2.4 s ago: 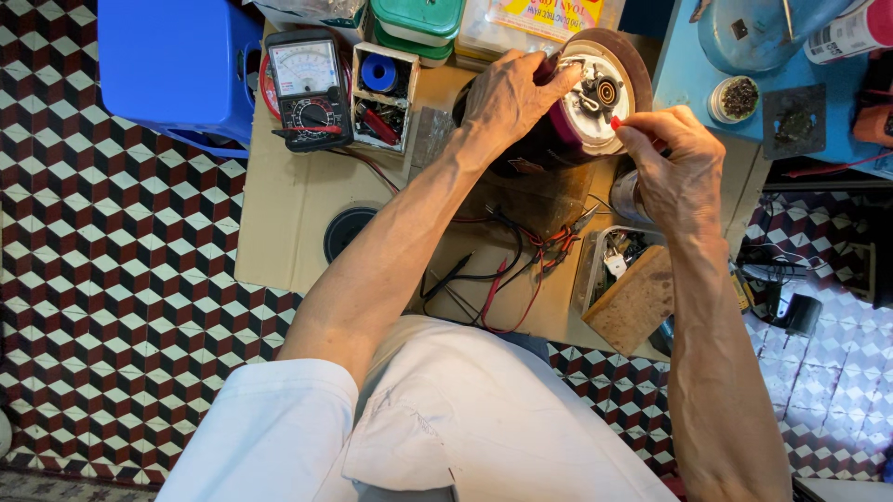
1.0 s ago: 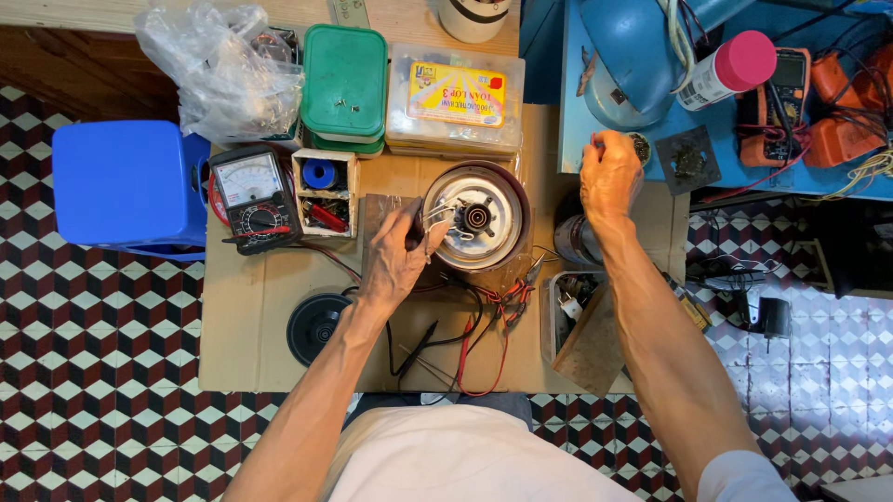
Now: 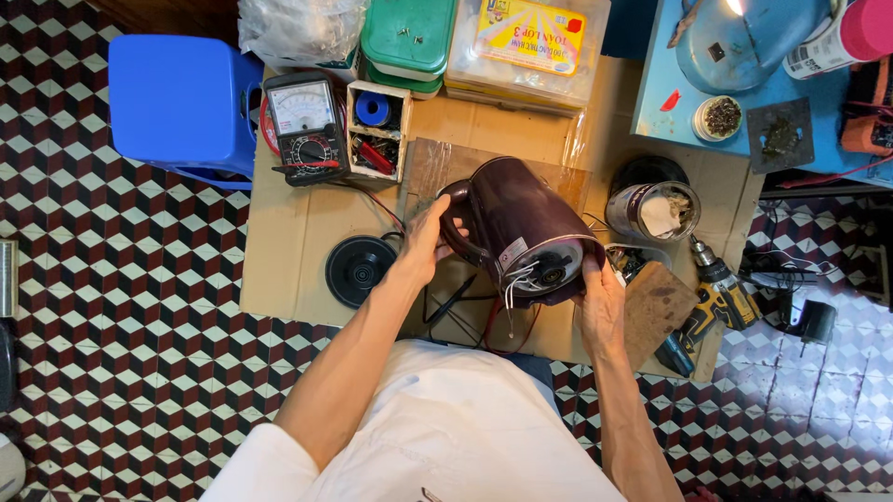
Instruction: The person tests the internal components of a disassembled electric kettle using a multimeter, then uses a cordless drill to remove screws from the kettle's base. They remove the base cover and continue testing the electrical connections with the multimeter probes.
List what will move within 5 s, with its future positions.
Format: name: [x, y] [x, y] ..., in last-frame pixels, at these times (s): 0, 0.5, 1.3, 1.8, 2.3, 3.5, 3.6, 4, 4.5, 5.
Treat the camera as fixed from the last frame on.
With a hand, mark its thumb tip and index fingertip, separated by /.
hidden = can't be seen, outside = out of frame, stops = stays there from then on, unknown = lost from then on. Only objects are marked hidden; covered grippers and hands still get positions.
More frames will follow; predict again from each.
dark purple electric kettle body: [525, 227] [524, 218] [498, 164] [484, 206] [488, 201] [511, 179] [512, 171] [512, 176] [496, 182] [488, 182]
yellow and black cordless drill: [717, 301] [717, 301] [717, 301] [717, 301] [717, 301] [737, 297] [750, 313] [863, 442] [780, 326] [705, 292]
black kettle handle with attached lid: [455, 220] [453, 158] [486, 140] [469, 170] [463, 177] [505, 194] [496, 181] [520, 183] [523, 191] [520, 192]
white plastic switch cap: hidden hidden [476, 161] [426, 131] [407, 152] hidden hidden hidden hidden hidden
left hand: [443, 203]/[450, 208] [461, 189]/[460, 181] [497, 195]/[471, 176] [460, 131]/[466, 143] [430, 140]/[442, 146] [519, 207]/[500, 189] [513, 195]/[491, 177] [534, 198]/[505, 185] [535, 201]/[507, 192] [533, 203]/[504, 195]
right hand: [593, 256]/[576, 242] [577, 263]/[554, 252] [570, 273]/[562, 260] [574, 292]/[565, 281] [571, 292]/[557, 286] [696, 307]/[704, 309] [702, 318]/[711, 321] [782, 424]/[801, 413] [682, 307]/[690, 284] [625, 296]/[630, 281]

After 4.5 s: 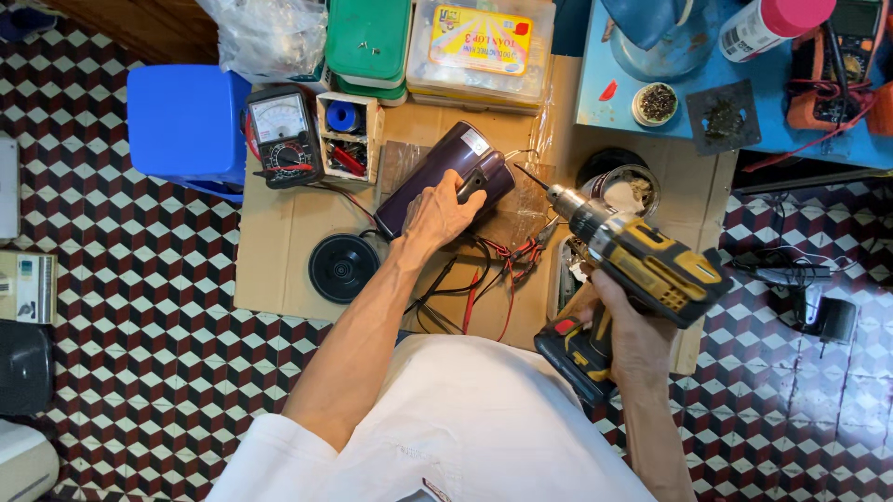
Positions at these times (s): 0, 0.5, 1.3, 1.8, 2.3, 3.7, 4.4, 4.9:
dark purple electric kettle body: [444, 179] [437, 179] [434, 182] [429, 183] [427, 182] [444, 180] [479, 181] [477, 181]
yellow and black cordless drill: [635, 276] [576, 255] [539, 238] [536, 223] [538, 231] [704, 324] [703, 317] [684, 301]
left hand: [480, 194]/[457, 189] [478, 196]/[455, 192] [475, 205]/[452, 196] [475, 213]/[455, 195] [471, 214]/[452, 200] [468, 211]/[456, 187] [473, 203]/[451, 183] [471, 202]/[448, 185]
right hand: [597, 279]/[609, 259] [544, 272]/[555, 259] [522, 261]/[529, 235] [511, 245]/[515, 219] [511, 260]/[525, 249] [662, 316]/[678, 298] [696, 314]/[690, 303] [715, 299]/[715, 295]

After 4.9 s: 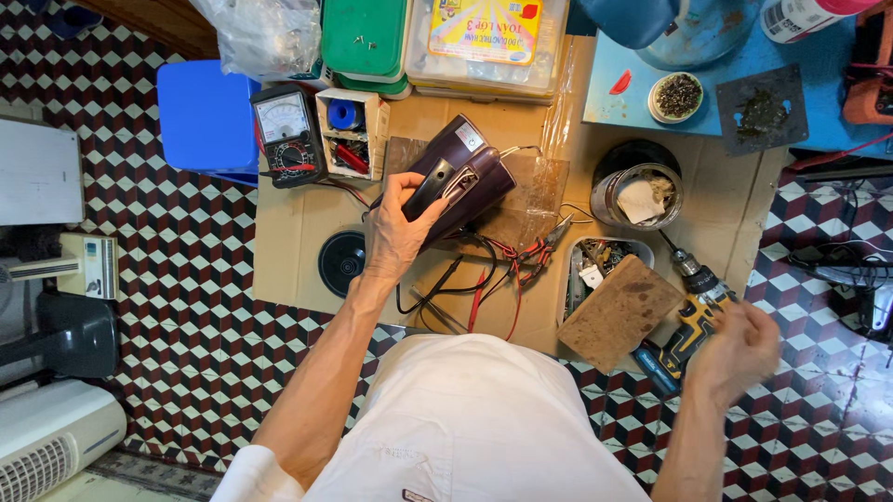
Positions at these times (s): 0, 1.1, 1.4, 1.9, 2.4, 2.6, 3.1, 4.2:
black kettle handle with attached lid: [426, 191] [412, 189] [411, 189] [417, 195] [415, 194] [416, 196] [415, 197] [396, 200]
left hand: [443, 201]/[419, 182] [425, 197]/[423, 181] [424, 197]/[422, 179] [429, 202]/[420, 184] [426, 201]/[422, 182] [427, 201]/[422, 183] [426, 203]/[422, 184] [408, 206]/[408, 185]
right hand: [728, 310]/[730, 306] [468, 197]/[470, 187] [469, 188]/[469, 191] [472, 186]/[478, 191] [497, 200]/[498, 199] [501, 202]/[502, 190] [514, 199]/[511, 183] [482, 204]/[471, 196]

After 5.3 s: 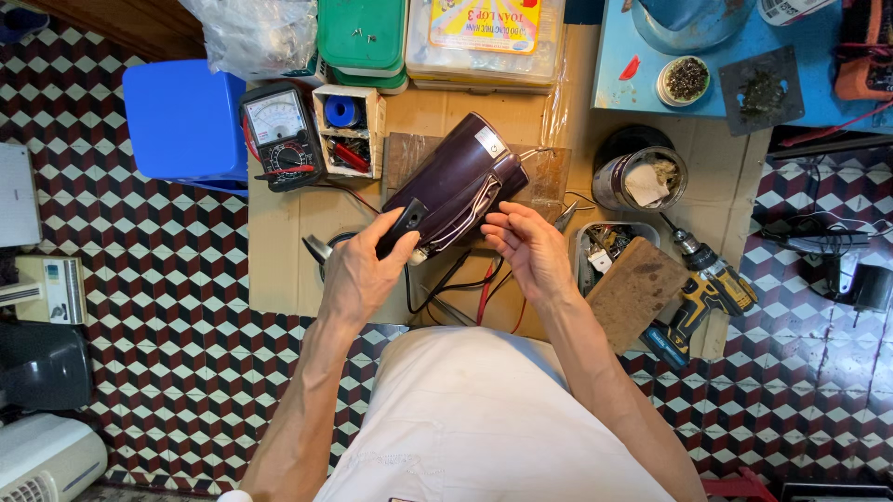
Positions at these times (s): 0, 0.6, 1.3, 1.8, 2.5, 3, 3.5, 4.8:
dark purple electric kettle body: [456, 183] [456, 183] [456, 183] [456, 183] [456, 183] [456, 183] [456, 183] [431, 191]
black kettle handle with attached lid: [391, 234] [320, 209] [347, 177] [340, 183] [322, 225] [260, 264] [279, 241] [306, 215]
white plastic switch cap: [417, 255] [417, 255] [417, 255] [417, 255] [417, 255] [417, 255] [417, 255] [370, 222]
left hand: [412, 237]/[401, 213] [440, 247]/[444, 222] [443, 252]/[458, 228] [432, 259]/[450, 241] [420, 267]/[425, 241] [333, 229]/[324, 222] [347, 196]/[342, 190] [396, 205]/[385, 179]
right hand: [515, 214]/[501, 204] [488, 221]/[472, 207] [492, 234]/[481, 224] [478, 247]/[470, 238] [461, 224]/[449, 229] [524, 201]/[513, 210] [550, 209]/[526, 203] [577, 183]/[577, 173]

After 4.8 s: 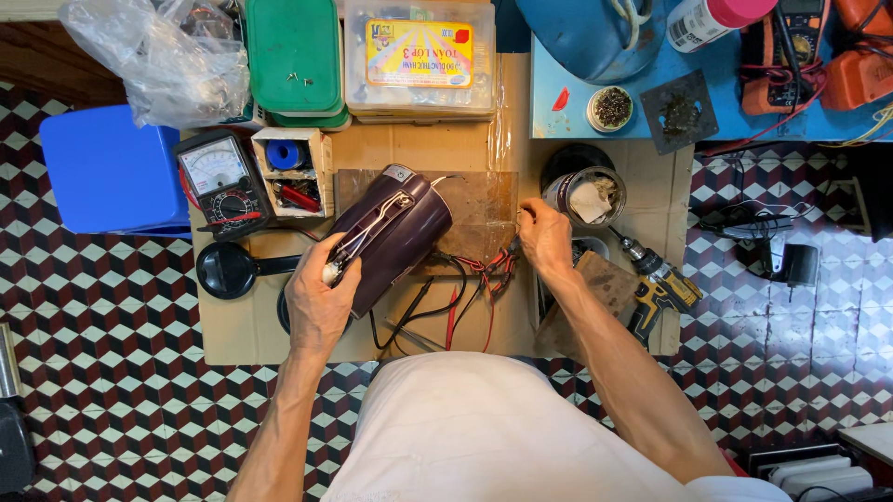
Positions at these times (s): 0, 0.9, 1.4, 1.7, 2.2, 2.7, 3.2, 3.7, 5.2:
dark purple electric kettle body: [388, 233] [395, 234] [388, 234] [386, 233] [388, 231] [395, 232] [404, 224] [407, 221] [425, 230]
white plastic switch cap: [331, 273] [350, 260] [340, 263] [339, 262] [341, 259] [351, 261] [378, 239] [394, 212] [438, 179]
left hand: [355, 259]/[342, 234] [370, 256]/[370, 225] [364, 263]/[365, 231] [363, 264]/[364, 230] [363, 262]/[366, 231] [374, 263]/[375, 228] [406, 242]/[390, 214] [424, 226]/[416, 187] [445, 197]/[438, 168]
right hand: [524, 210]/[523, 201] [459, 219]/[457, 203] [442, 225]/[440, 204] [443, 227]/[441, 207] [445, 228]/[442, 214] [448, 237]/[444, 220] [457, 235]/[457, 217] [445, 216]/[439, 182] [476, 227]/[471, 197]

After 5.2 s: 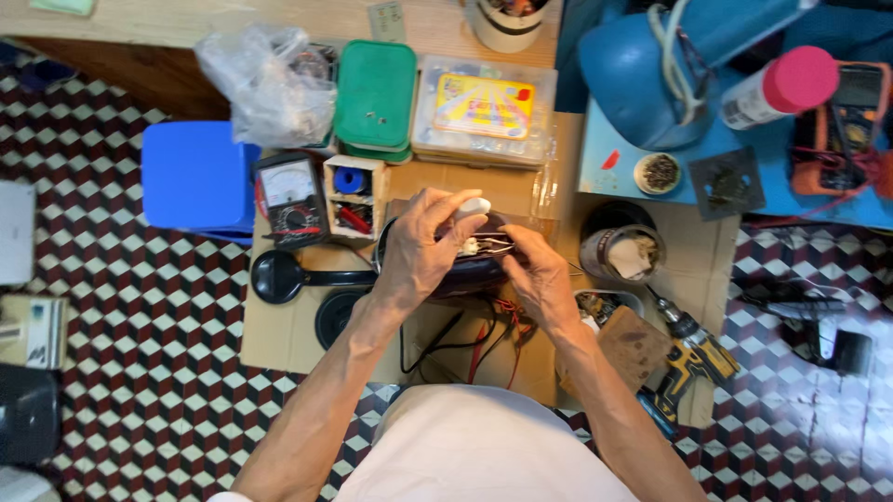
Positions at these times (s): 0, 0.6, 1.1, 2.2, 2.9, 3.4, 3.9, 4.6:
dark purple electric kettle body: [458, 257] [458, 237] [462, 250] [432, 236] [429, 229] [427, 231] [427, 233] [430, 240]
white plastic switch cap: [473, 208] [552, 176] [610, 153] stops
left hand: [478, 225]/[475, 199] [620, 132]/[615, 136] [438, 172]/[439, 162] [445, 242]/[438, 225] [435, 222]/[411, 204] [410, 215]/[402, 212] [406, 215]/[396, 213] [446, 260]/[424, 234]
right hand: [506, 259]/[504, 230] [524, 260]/[523, 228] [521, 259]/[521, 231] [480, 270]/[489, 246] [455, 261]/[468, 236] [447, 265]/[458, 238] [449, 267]/[460, 240] [466, 276]/[475, 249]

